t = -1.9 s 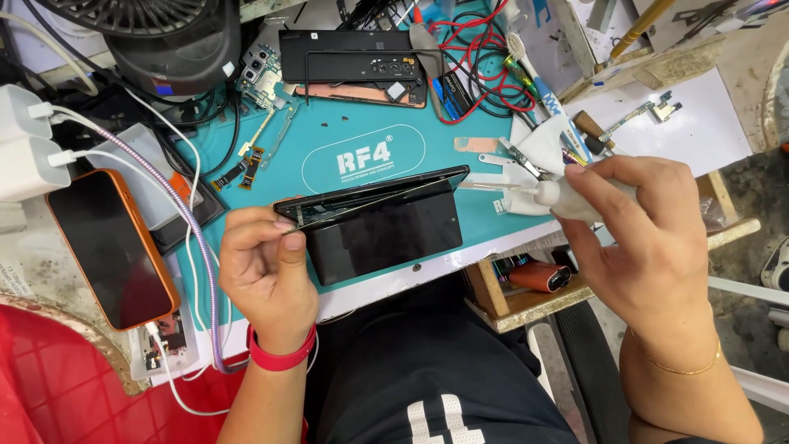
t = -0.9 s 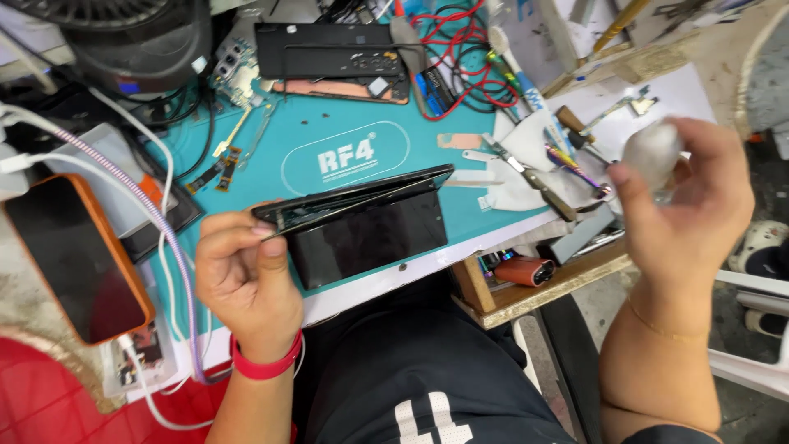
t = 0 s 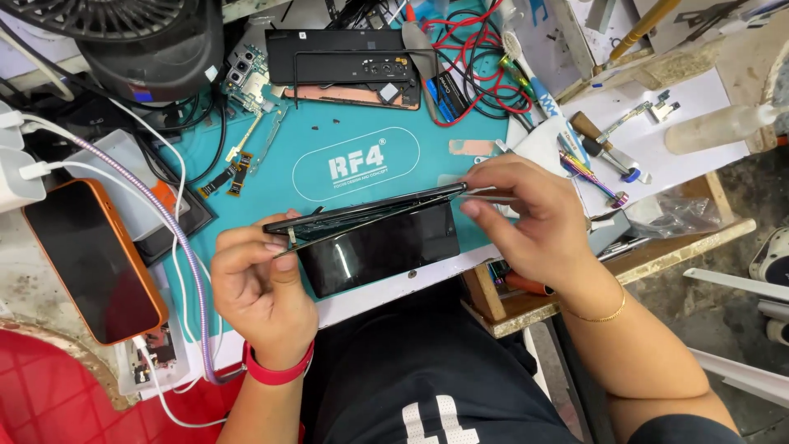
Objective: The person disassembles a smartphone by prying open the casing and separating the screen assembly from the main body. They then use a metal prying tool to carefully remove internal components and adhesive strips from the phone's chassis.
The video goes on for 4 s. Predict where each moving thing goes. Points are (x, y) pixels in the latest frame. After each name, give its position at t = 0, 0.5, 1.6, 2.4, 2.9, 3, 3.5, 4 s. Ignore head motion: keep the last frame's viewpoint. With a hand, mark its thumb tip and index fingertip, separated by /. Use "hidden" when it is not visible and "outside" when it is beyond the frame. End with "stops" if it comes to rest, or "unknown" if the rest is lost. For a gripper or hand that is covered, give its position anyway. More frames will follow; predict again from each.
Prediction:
foldable phone chassis: (367, 212) (357, 206) (348, 186) (349, 171) (318, 158) (310, 154) (293, 185) (371, 261)
black foldable screen panel: (376, 244) (373, 241) (372, 236) (384, 252) (390, 258) (392, 257) (460, 325) (635, 294)
thin pinkish plastic pry card: hidden hidden (517, 185) (523, 139) stops
left hand: (283, 257)/(275, 254) (282, 255)/(275, 254) (282, 260)/(280, 261) (283, 266)/(289, 264) (244, 288)/(288, 257) (238, 291)/(285, 250) (264, 204)/(263, 195) (291, 232)/(276, 215)
right hand: (468, 206)/(472, 190) (461, 197)/(473, 206) (512, 157)/(514, 153) (463, 240)/(465, 237) (474, 265)/(477, 257) (480, 267)/(484, 259) (535, 278)/(539, 264) (590, 302)/(576, 266)

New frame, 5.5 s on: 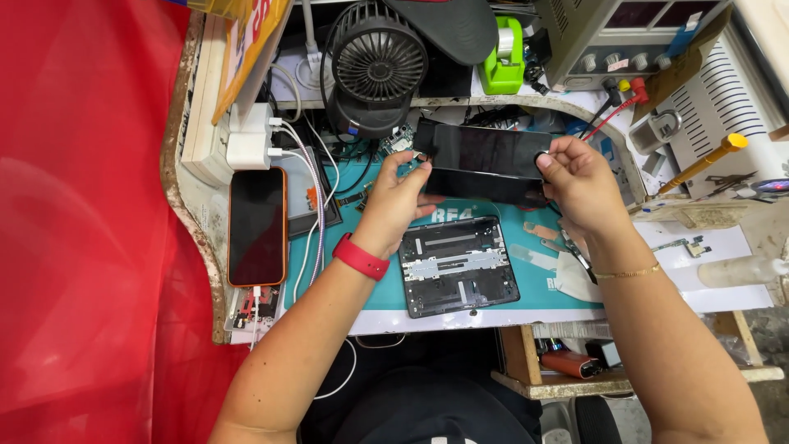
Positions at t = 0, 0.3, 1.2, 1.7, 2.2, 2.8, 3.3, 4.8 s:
black foldable screen panel: (487, 164) (504, 201) (534, 299) (534, 305) (537, 302) (494, 187) (467, 182) (527, 297)
left hand: (424, 167)/(409, 158) (453, 206)/(443, 182) (444, 279)/(459, 285) (445, 278)/(455, 278) (467, 286)/(463, 269) (465, 203)/(439, 180) (439, 187)/(415, 148) (490, 337)/(497, 294)
right hand: (540, 158)/(541, 155) (565, 184)/(570, 180) (601, 328)/(665, 356) (618, 335)/(668, 361) (591, 328)/(667, 311) (538, 187)/(546, 173) (564, 225)/(567, 206) (558, 317)/(533, 307)

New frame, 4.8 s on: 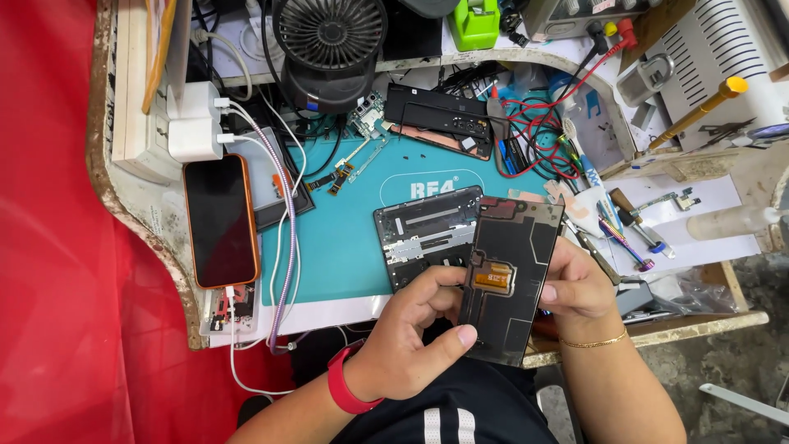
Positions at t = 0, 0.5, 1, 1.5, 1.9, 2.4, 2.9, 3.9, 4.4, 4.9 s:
black foldable screen panel: (512, 279) (503, 298) (497, 300) (496, 299) (492, 306) (487, 308) (489, 302) (508, 243) (481, 258) (467, 228)
left hand: (473, 328)/(479, 279) (461, 293)/(464, 277) (443, 266)/(456, 281) (453, 275)/(456, 282) (448, 259)/(452, 244) (446, 248)/(450, 245) (439, 245)/(431, 224) (492, 293)/(502, 282) (458, 289)/(458, 268) (444, 210)/(447, 191)
right hand: (545, 295)/(519, 286) (538, 305)/(511, 301) (534, 305)/(508, 303) (534, 307)/(506, 303) (530, 312)/(498, 296) (516, 310)/(492, 266) (526, 309)/(495, 260) (510, 274)/(510, 218) (527, 307)/(497, 243) (511, 200)/(507, 181)

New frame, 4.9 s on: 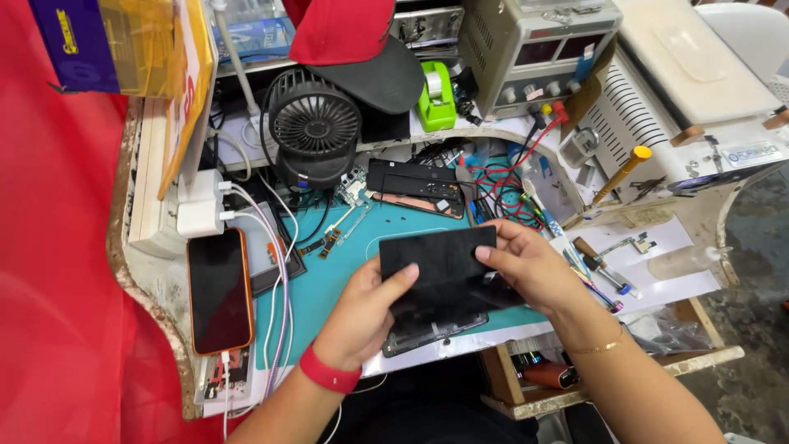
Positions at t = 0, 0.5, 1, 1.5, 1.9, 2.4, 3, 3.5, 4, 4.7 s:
foldable phone chassis: (438, 331) (438, 331) (438, 331) (438, 331) (438, 331) (438, 331) (438, 331) (438, 331) (404, 280) (421, 293)
black foldable screen panel: (444, 279) (439, 188) stops
wooden-handled metal prying knife: (560, 296) (560, 296) (560, 296) (560, 296) (560, 296) (558, 288) (506, 388) (537, 288) (534, 301) (419, 279)
left hand: (417, 264)/(420, 247) (378, 231)/(363, 212) (388, 206)/(384, 192) (397, 208)/(394, 195) (367, 231)/(367, 219) (363, 337)/(362, 327) (428, 392)/(423, 398) (340, 333)/(344, 330) (356, 312)/(357, 322) (390, 346)/(357, 305)
right hand: (478, 251)/(474, 234) (470, 188)/(471, 181) (472, 169)/(477, 152) (477, 192)/(475, 168) (567, 217)/(567, 218) (576, 305)/(576, 288) (510, 401)/(512, 378) (506, 302)/(497, 315) (502, 312)/(498, 328) (385, 296)/(387, 322)

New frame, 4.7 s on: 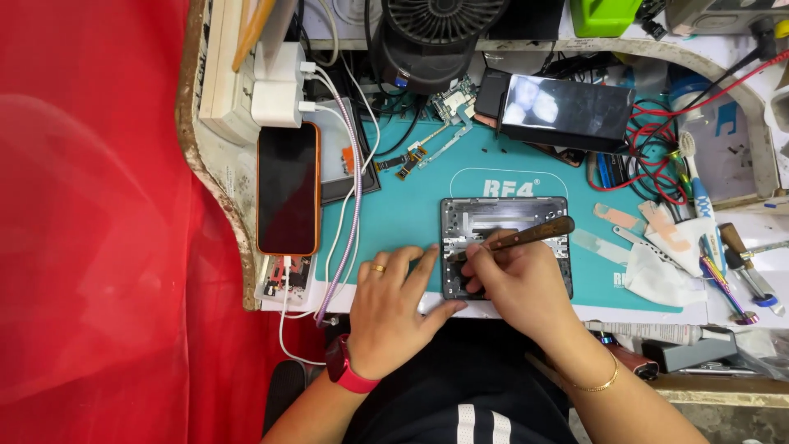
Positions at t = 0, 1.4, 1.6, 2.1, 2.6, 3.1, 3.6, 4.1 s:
wooden-handled metal prying knife: (520, 237) (555, 237) (636, 258) (676, 265) (668, 261) stops
left hand: (467, 303)/(435, 247) (423, 264)/(425, 275) (401, 272)/(398, 290) (444, 258)/(438, 271) (513, 326)/(522, 309) (502, 292)/(520, 279) (501, 286)/(519, 276) (502, 285)/(518, 275)
right hand: (471, 244)/(465, 273) (506, 238)/(508, 250) (577, 239)/(574, 249) (613, 244)/(608, 252) (606, 247)/(607, 258) stops

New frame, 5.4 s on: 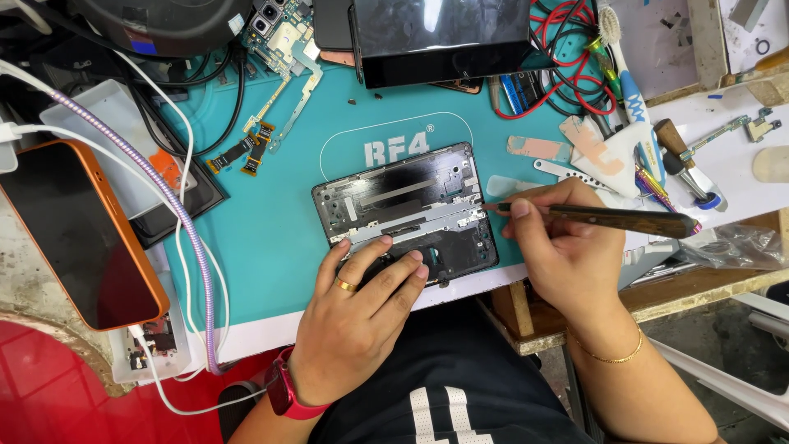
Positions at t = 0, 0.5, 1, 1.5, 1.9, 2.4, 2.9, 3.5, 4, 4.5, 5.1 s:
wooden-handled metal prying knife: (592, 216) (601, 209) (575, 171) (575, 171) (575, 171) (575, 171) (575, 171) (575, 171) (630, 154) outside (597, 179)
left hand: (406, 290)/(423, 272) (404, 291)/(423, 273) (384, 303)/(376, 285) (380, 304)/(354, 267) (377, 303)/(351, 262) (378, 301)/(352, 263) (382, 305)/(355, 265) stops
right hand: (521, 200)/(529, 212) (527, 199)/(536, 209) (575, 218)/(585, 208) (482, 212)/(486, 216) (493, 211)/(499, 212) (484, 213)/(485, 209) (637, 197)/(639, 176) (674, 187)/(671, 171) (696, 183)/(691, 170) (702, 256)/(703, 217) (516, 194)/(533, 210)

